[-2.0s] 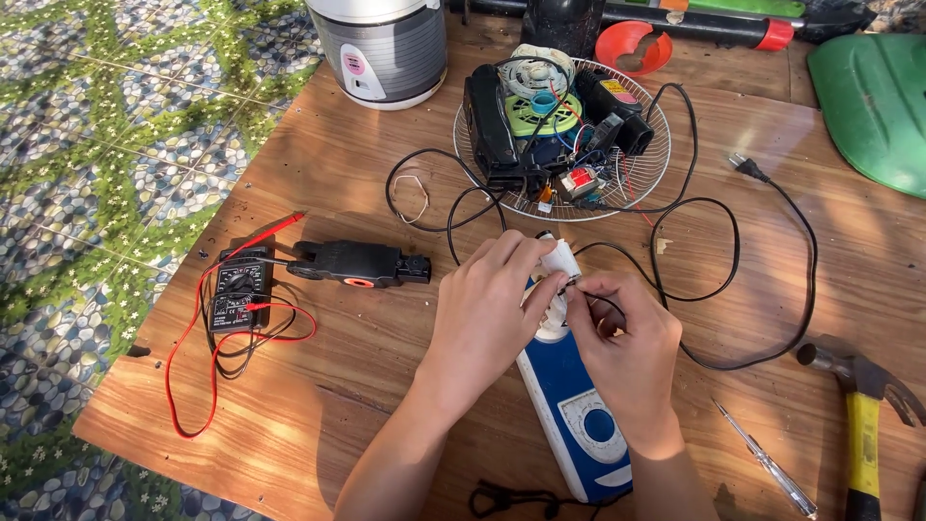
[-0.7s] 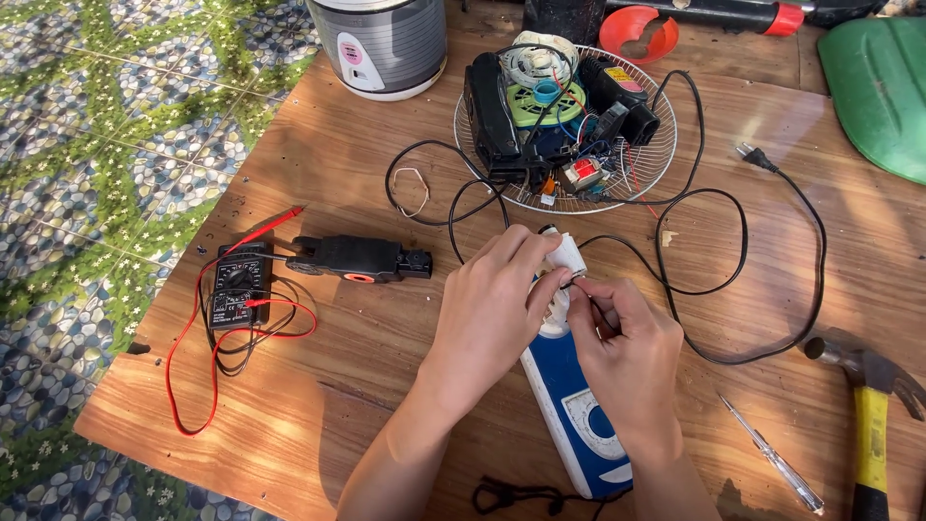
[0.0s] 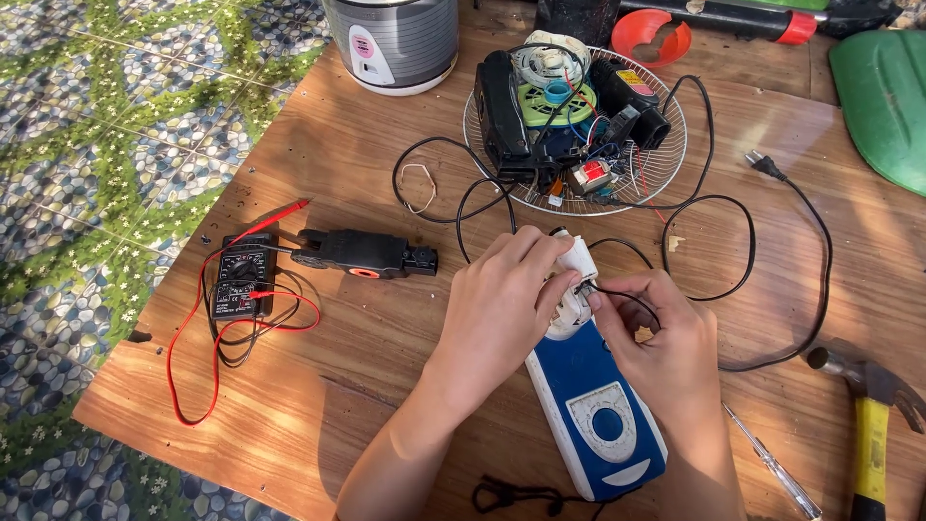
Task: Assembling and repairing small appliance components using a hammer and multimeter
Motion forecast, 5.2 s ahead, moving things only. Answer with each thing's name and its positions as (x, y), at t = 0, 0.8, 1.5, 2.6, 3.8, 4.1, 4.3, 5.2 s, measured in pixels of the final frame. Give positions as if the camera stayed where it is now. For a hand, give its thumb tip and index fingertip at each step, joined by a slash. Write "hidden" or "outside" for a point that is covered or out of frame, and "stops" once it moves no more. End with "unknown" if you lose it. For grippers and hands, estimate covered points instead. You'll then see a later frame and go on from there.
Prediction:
short black cord loop: (631, 298) (625, 302) (603, 308) (588, 283) (610, 300) (609, 316) (603, 315) (605, 329)
left hand: (567, 270)/(571, 247) (575, 273)/(567, 247) (575, 273)/(568, 246) (568, 274)/(565, 246) (555, 276)/(574, 243) (569, 283)/(544, 286) (565, 317)/(545, 326) (582, 292)/(600, 261)
right hand: (602, 294)/(606, 291) (590, 311)/(614, 300) (581, 302)/(591, 321) (595, 290)/(590, 301) (631, 273)/(627, 267) (645, 283)/(631, 270) (623, 314)/(612, 286) (618, 292)/(611, 268)

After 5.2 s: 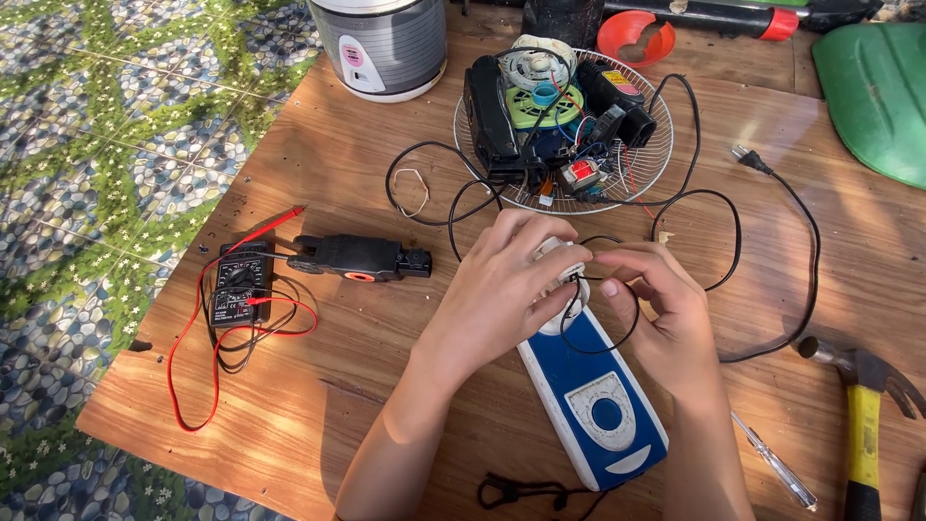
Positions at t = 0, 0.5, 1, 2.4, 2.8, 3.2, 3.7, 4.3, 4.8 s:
blue and white fan base: (580, 369) (581, 369) (581, 368) (567, 382) (552, 388) (551, 396) (566, 417) (579, 419) (577, 417)
left hand: (569, 285)/(584, 254) (569, 285)/(583, 254) (564, 283)/(581, 264) (554, 284)/(582, 260) (562, 293)/(574, 265) (560, 301)/(576, 275) (554, 308)/(572, 287) (532, 295)/(581, 277) (518, 291)/(583, 273)
right hand: (605, 285)/(597, 262) (593, 285)/(580, 258) (595, 281)/(581, 256) (592, 289)/(581, 266) (594, 298)/(590, 284) (620, 331)/(605, 296) outside outside outside

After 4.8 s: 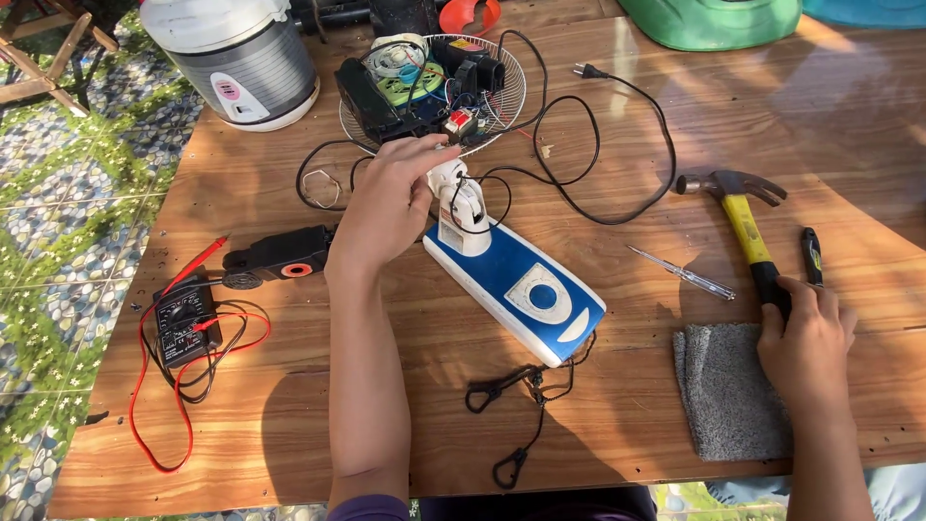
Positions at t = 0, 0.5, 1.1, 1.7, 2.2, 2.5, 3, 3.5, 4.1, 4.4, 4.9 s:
claw hammer with yellow and black handle: (754, 249) (756, 249) (765, 237) (623, 257) (601, 275) (622, 277) (616, 285) (610, 286) (602, 285) (599, 285) (626, 283)
left hand: (415, 184)/(458, 149) (440, 178)/(460, 149) (442, 181)/(458, 148) stops
right hand: (769, 310)/(782, 282) (751, 293)/(788, 292) (724, 290)/(770, 274) (637, 311)/(647, 272) (628, 324)/(637, 288) (646, 323)/(656, 290) (644, 329)/(655, 293) (640, 330)/(647, 295) (632, 329)/(638, 292) (629, 328)/(636, 291) (650, 319)/(670, 293)

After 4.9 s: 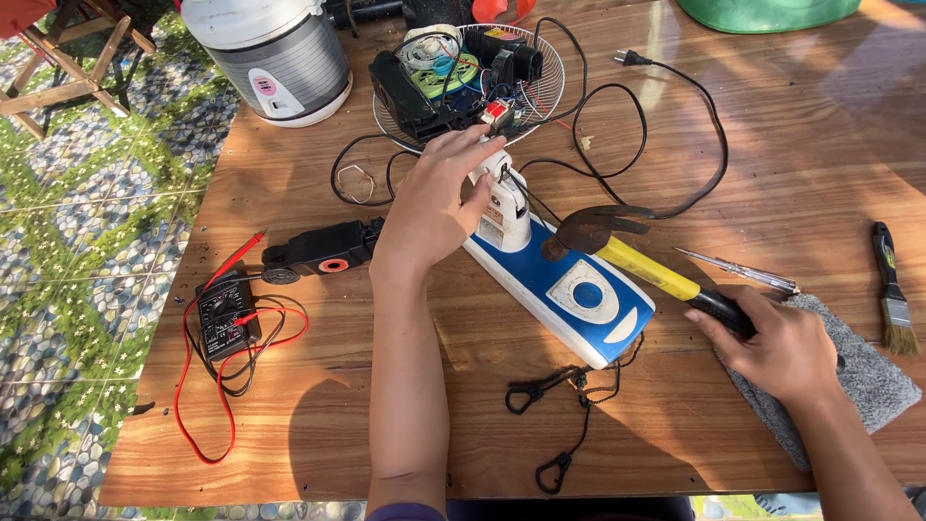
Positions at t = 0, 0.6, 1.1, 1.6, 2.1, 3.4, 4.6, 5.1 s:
claw hammer with yellow and black handle: (668, 281) (663, 287) (689, 286) (810, 243) (817, 241) (715, 227) stops
short black cord loop: (519, 192) (519, 192) (519, 192) (519, 192) (497, 303) (586, 198) (532, 147) (483, 152)
left hand: (486, 178)/(503, 140) (490, 180)/(503, 141) (551, 201)/(540, 192) (525, 220)/(512, 237) (491, 328)/(475, 310) (524, 174)/(522, 169) (471, 147)/(468, 147) (429, 147)/(426, 149)
right hand: (698, 319)/(720, 291) (694, 321)/(718, 297) (712, 321)/(733, 295) (783, 294)/(793, 318) (782, 295)/(799, 316) (622, 195)/(631, 182) (573, 132)/(577, 124) (521, 136)/(516, 119)

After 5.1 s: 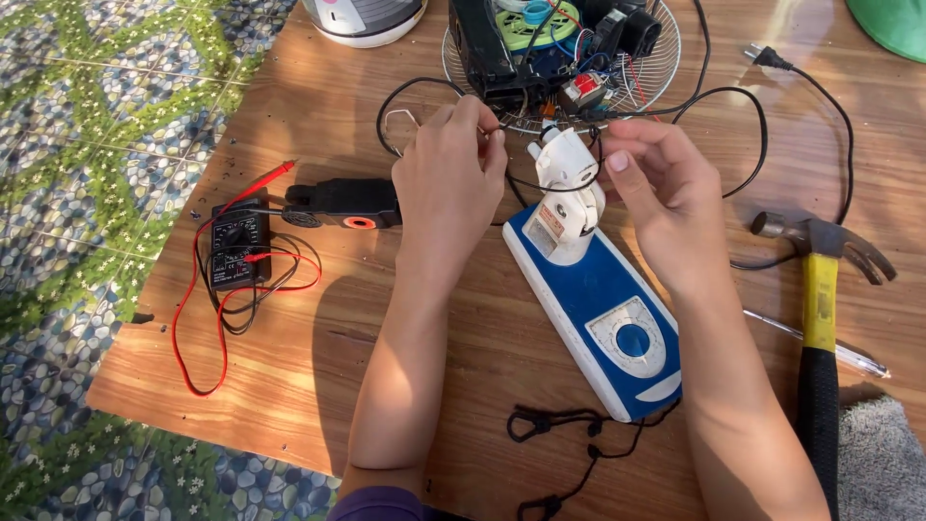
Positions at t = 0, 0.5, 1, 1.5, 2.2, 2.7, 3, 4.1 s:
short black cord loop: (557, 162) (560, 191) (552, 166) (541, 184) (527, 167) (533, 174) (524, 175) (526, 160)
left hand: (493, 138)/(489, 140) (499, 148)/(509, 147) (502, 165)/(517, 170) (515, 162)/(526, 157) (512, 187)/(518, 177) (527, 193)/(534, 189) (490, 154)/(497, 160) (525, 185)/(528, 178)
right hand: (612, 157)/(611, 131) (614, 163)/(622, 125) (574, 181)/(577, 147) (600, 167)/(597, 138) (601, 165)/(593, 139) (598, 163)/(590, 141) (608, 161)/(600, 142) (653, 148)/(640, 122)

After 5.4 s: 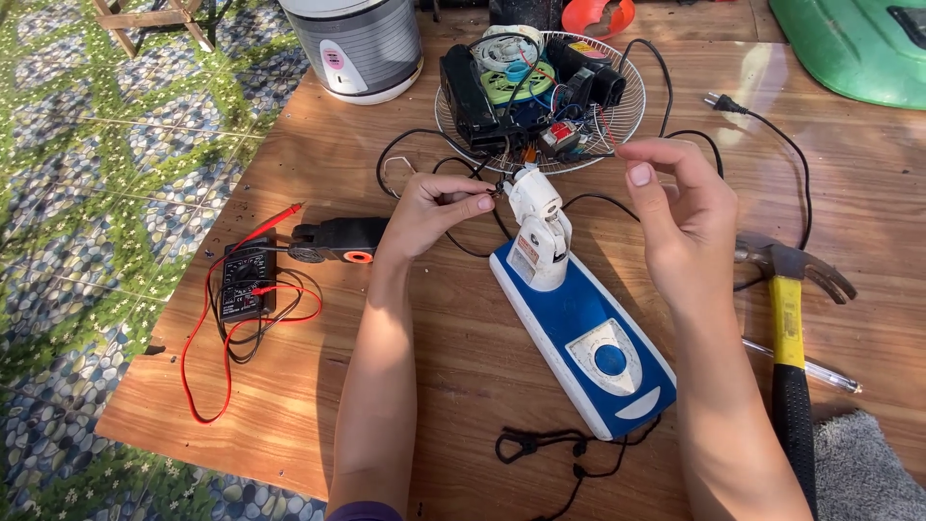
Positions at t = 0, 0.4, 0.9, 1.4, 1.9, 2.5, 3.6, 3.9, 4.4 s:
short black cord loop: (496, 188) (498, 193) (501, 186) (500, 185) (499, 194) (481, 213) (499, 193) (499, 195) (484, 216)
left hand: (494, 202)/(496, 191) (491, 211)/(500, 198) (488, 193)/(502, 190) (484, 190)/(503, 178) (489, 210)/(501, 201) (474, 161)/(486, 134) (508, 176)/(499, 136) (509, 175)/(499, 136) (385, 116)/(467, 107)

